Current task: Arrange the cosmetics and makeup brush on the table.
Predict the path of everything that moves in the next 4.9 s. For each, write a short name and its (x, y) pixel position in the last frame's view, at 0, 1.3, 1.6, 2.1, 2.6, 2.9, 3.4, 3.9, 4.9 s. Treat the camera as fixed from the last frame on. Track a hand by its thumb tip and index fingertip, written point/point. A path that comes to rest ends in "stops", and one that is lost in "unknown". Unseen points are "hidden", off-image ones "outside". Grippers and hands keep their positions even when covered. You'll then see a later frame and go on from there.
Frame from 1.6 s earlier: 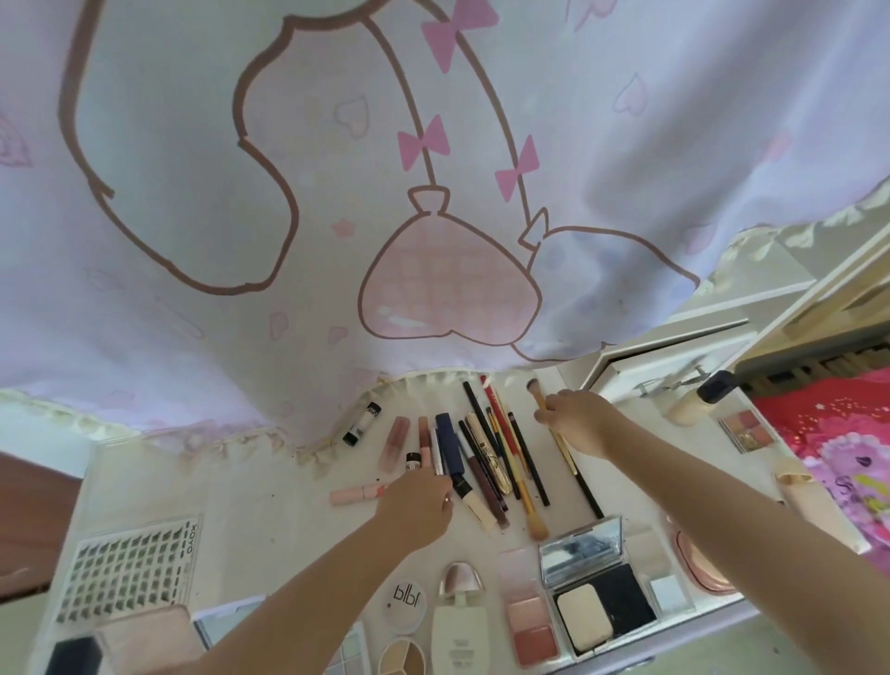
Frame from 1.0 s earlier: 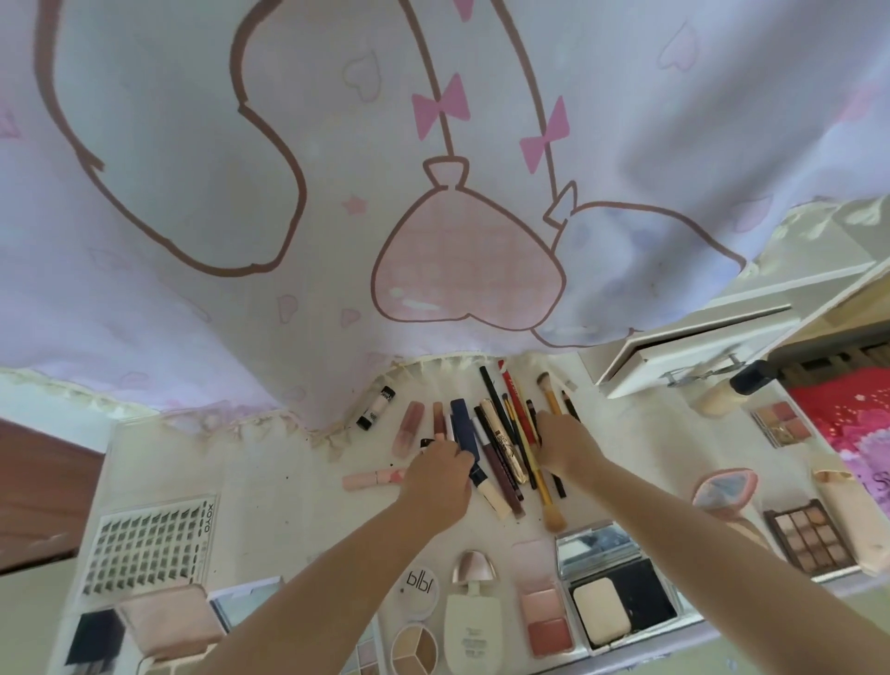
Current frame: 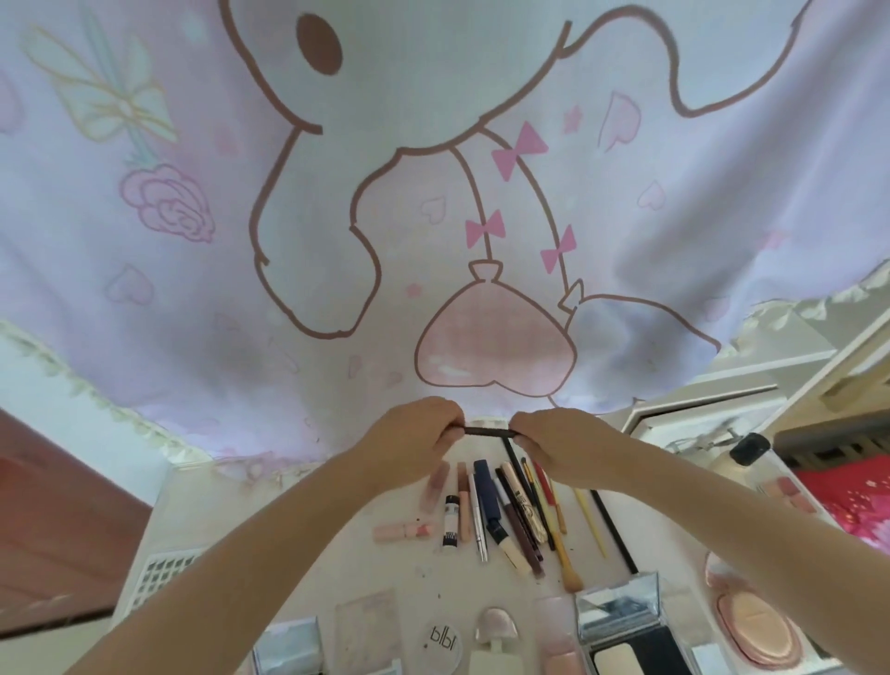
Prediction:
slim black makeup pencil: (488, 431) (560, 490) (572, 495) (572, 500) (583, 482) (571, 495) (582, 505) (612, 515) (612, 515)
left hand: (465, 418)/(463, 424) (535, 461)/(553, 464) (552, 476)/(558, 478) (551, 480)/(562, 480) (561, 477)/(569, 474) (561, 526)/(553, 540) (585, 533)/(584, 539) (574, 531)/(565, 542) (541, 533)/(535, 533)
right hand: (511, 432)/(512, 439) (569, 503)/(572, 510) (582, 514)/(586, 517) (584, 525)/(583, 530) (597, 485)/(593, 488) (589, 471)/(564, 468) (561, 468)/(545, 482) (561, 472)/(548, 484) (563, 499)/(559, 495)

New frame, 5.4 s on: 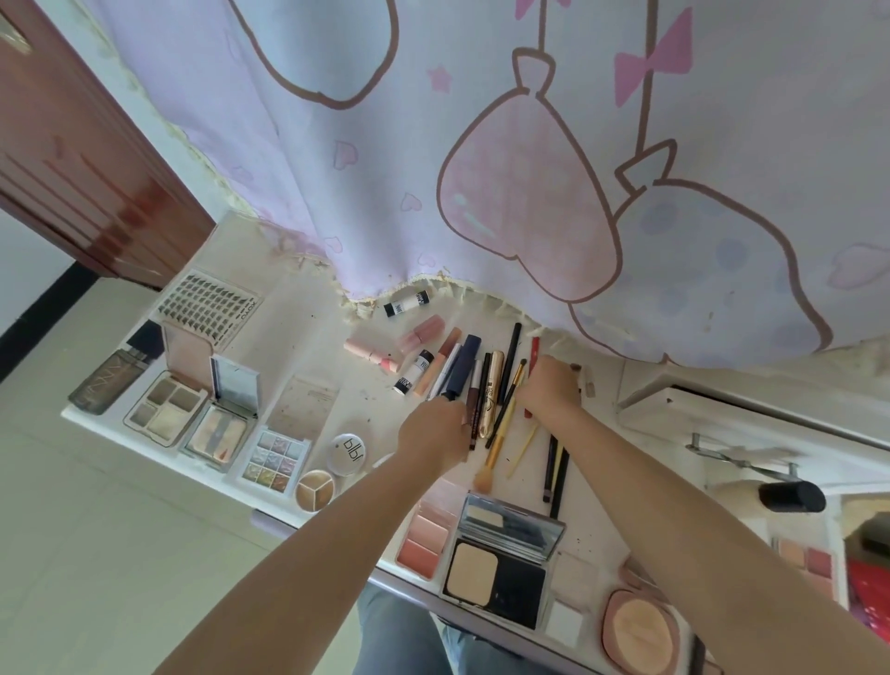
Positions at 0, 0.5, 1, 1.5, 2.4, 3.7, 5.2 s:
red makeup pencil: (533, 365) (557, 379) (605, 375) (601, 393) (536, 405) (536, 411) (528, 424)
orange fluffy makeup brush: (496, 443) (496, 443) (496, 443) (496, 443) (496, 443) hidden (533, 378)
left hand: (464, 414)/(466, 411) (538, 397)/(539, 383) (571, 400)/(564, 394) (575, 410)/(554, 414) (518, 409)/(520, 412) (528, 419)/(520, 421) (534, 378)/(509, 385)
right hand: (523, 389)/(525, 387) (576, 372)/(576, 382) (625, 365)/(631, 385) (620, 392)/(633, 406) (556, 391)/(543, 387) (549, 386)/(529, 381) (581, 412)/(573, 418)

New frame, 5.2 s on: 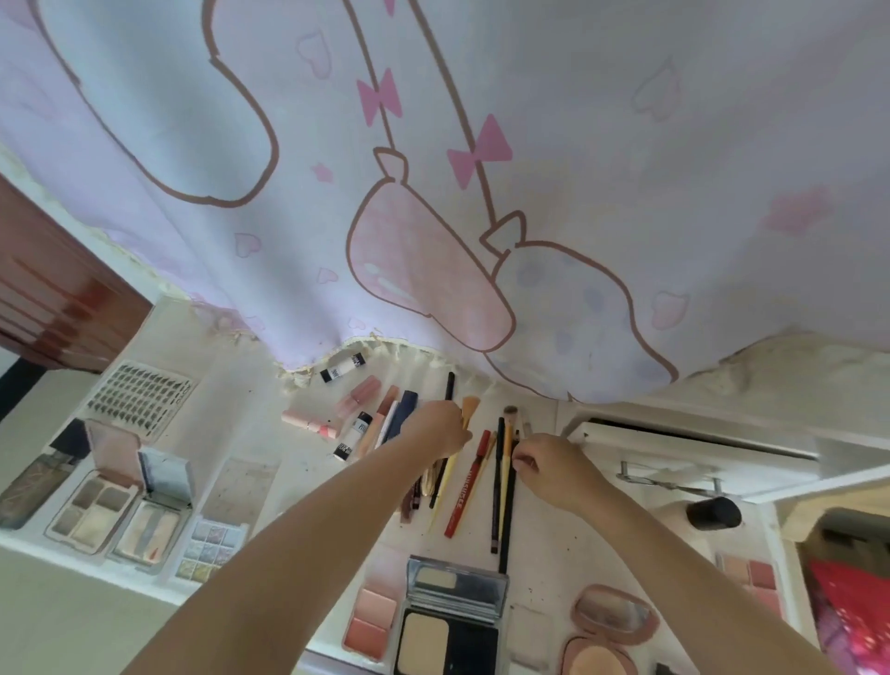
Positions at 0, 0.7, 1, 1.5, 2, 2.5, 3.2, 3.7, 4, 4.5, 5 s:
orange fluffy makeup brush: (460, 429) (461, 450) stops
long black eyebrow pencil: (449, 388) (439, 408) (439, 410) (437, 384) (403, 403) (299, 409) (343, 467) (415, 432) (413, 427) (419, 439) (375, 475)
left hand: (468, 426)/(447, 436) (435, 460)/(425, 461) (407, 455)/(402, 454) (403, 441)/(400, 440) (415, 405)/(412, 424) (380, 387)/(392, 382) (378, 416)/(410, 431) (441, 421)/(456, 428) (449, 423)/(454, 419) (439, 415)/(466, 428) (409, 404)/(421, 406)
right hand: (514, 455)/(510, 462) (457, 401)/(449, 403) (460, 411)/(445, 407) (457, 393)/(449, 395) (484, 402)/(473, 405) (413, 399)/(423, 423) (416, 481)/(426, 481) (450, 465)/(455, 468) (434, 473)/(426, 480) (438, 484)/(440, 485) (414, 461)/(413, 474)

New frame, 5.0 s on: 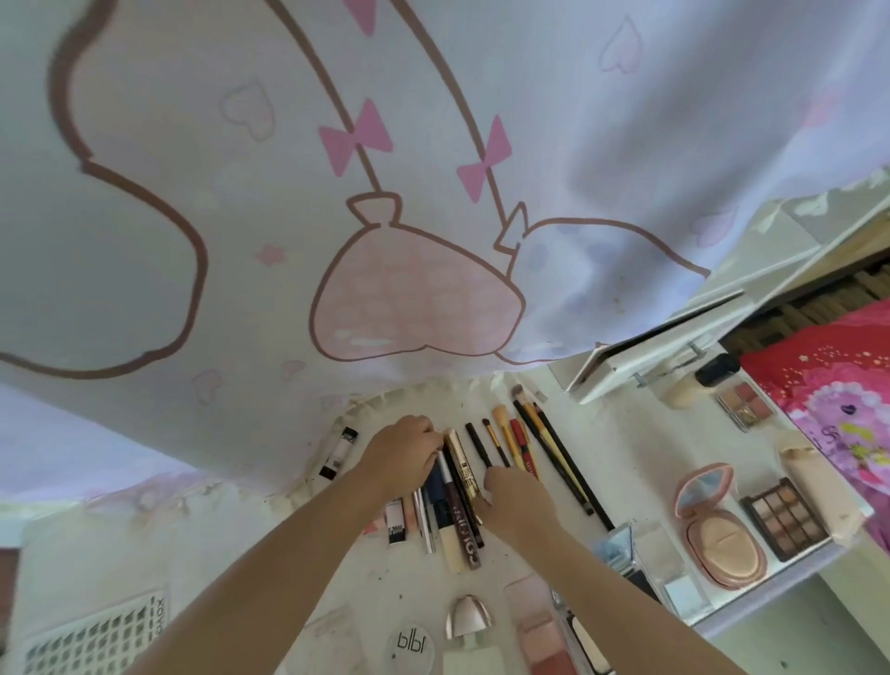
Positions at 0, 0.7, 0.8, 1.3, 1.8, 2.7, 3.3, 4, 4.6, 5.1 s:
gold mascara tube: (463, 466) (446, 445) (450, 449) (475, 426) (566, 355) (500, 312) (496, 310) (535, 363) (505, 424) (478, 483)
left hand: (434, 442)/(439, 437) (439, 438)/(459, 453) (436, 428)/(459, 442) (456, 428)/(444, 418) (524, 369)/(472, 361) (430, 348)/(395, 342) (403, 381)/(394, 341) (470, 338)/(446, 306) (470, 406)/(451, 394) (481, 481)/(477, 512)
right hand: (474, 489)/(490, 500) (483, 479)/(467, 460) (487, 479)/(465, 460) (488, 362)/(533, 415) (624, 233)/(619, 283) (538, 258)/(540, 290) (525, 274)/(506, 261) (561, 309)/(549, 282) (511, 370)/(521, 391) (478, 422)/(458, 427)

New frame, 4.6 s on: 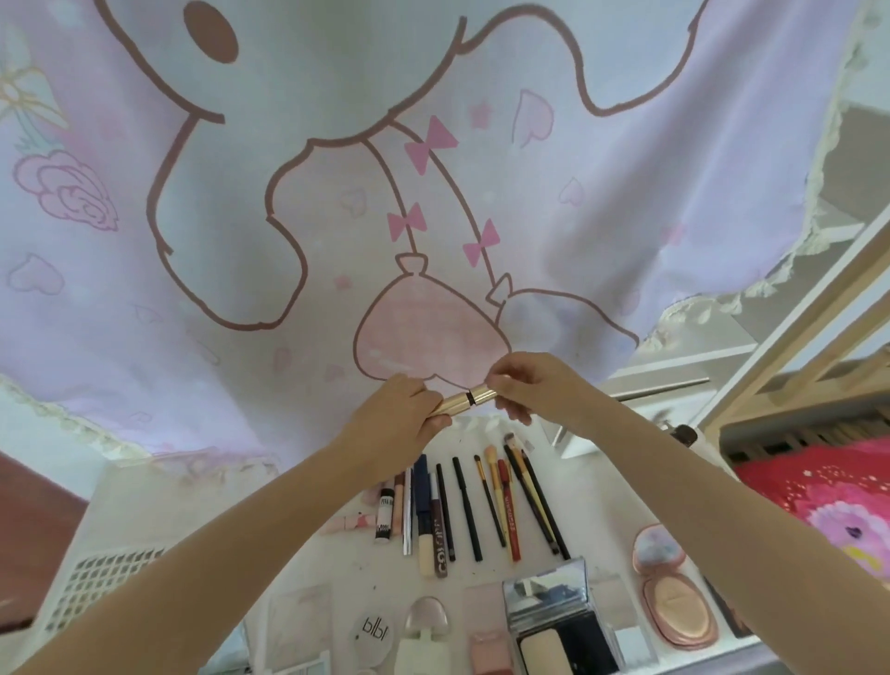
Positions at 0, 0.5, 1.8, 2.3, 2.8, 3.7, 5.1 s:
gold mascara tube: (466, 399) (450, 467) (445, 476) (454, 474) (461, 508) stops
thin dark brown eyeliner pen: (445, 512) (445, 512) (445, 512) (445, 512) (441, 510) (451, 433) (446, 437)
left hand: (451, 400)/(442, 397) (460, 490)/(451, 508) (460, 496)/(447, 503) (472, 510)/(458, 518) (430, 522)/(423, 526) (439, 448)/(437, 457) (420, 416)/(419, 422)
right hand: (483, 380)/(486, 392) (467, 444)/(449, 441) (456, 445)/(432, 444) (455, 453)/(435, 454) (440, 467)/(422, 467) (479, 411)/(473, 414) (482, 427)/(471, 423)

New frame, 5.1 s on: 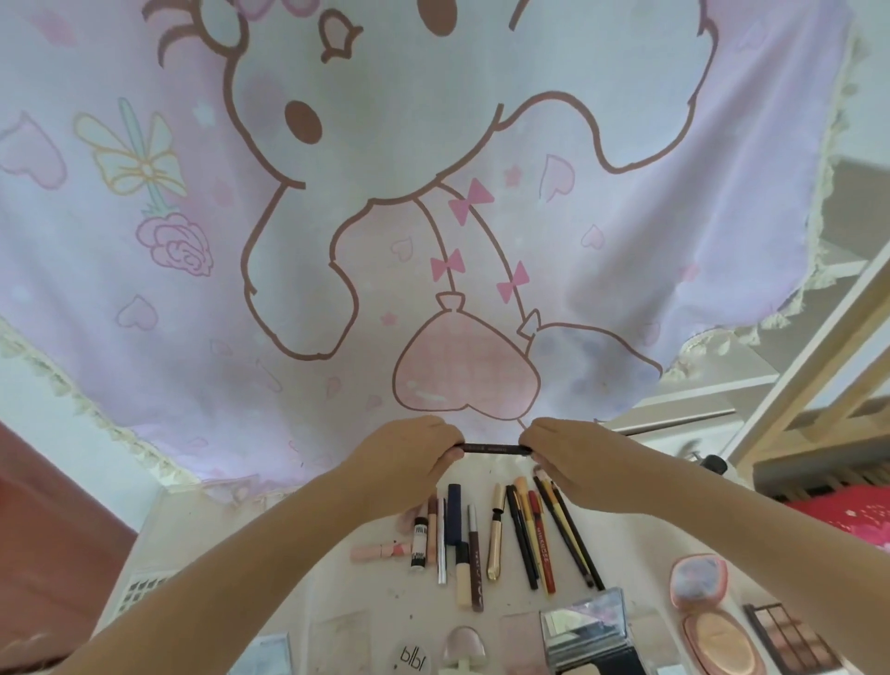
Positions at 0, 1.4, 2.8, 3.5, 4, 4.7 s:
thin dark brown eyeliner pen: (494, 448) (474, 519) (496, 544) stops
brown cosmetic pen with white cap: (474, 561) (474, 561) (467, 551) (491, 475) (491, 429) (496, 406)
left hand: (463, 436)/(461, 443) (473, 551)/(469, 565) (461, 585)/(450, 580) (472, 490)/(471, 507) (463, 442)/(470, 454) (467, 408)/(467, 394)
right hand: (520, 447)/(508, 444) (495, 499)/(472, 498) (468, 523)/(459, 529) (513, 437)/(533, 463) (538, 394)/(519, 397) (539, 382)/(537, 398)

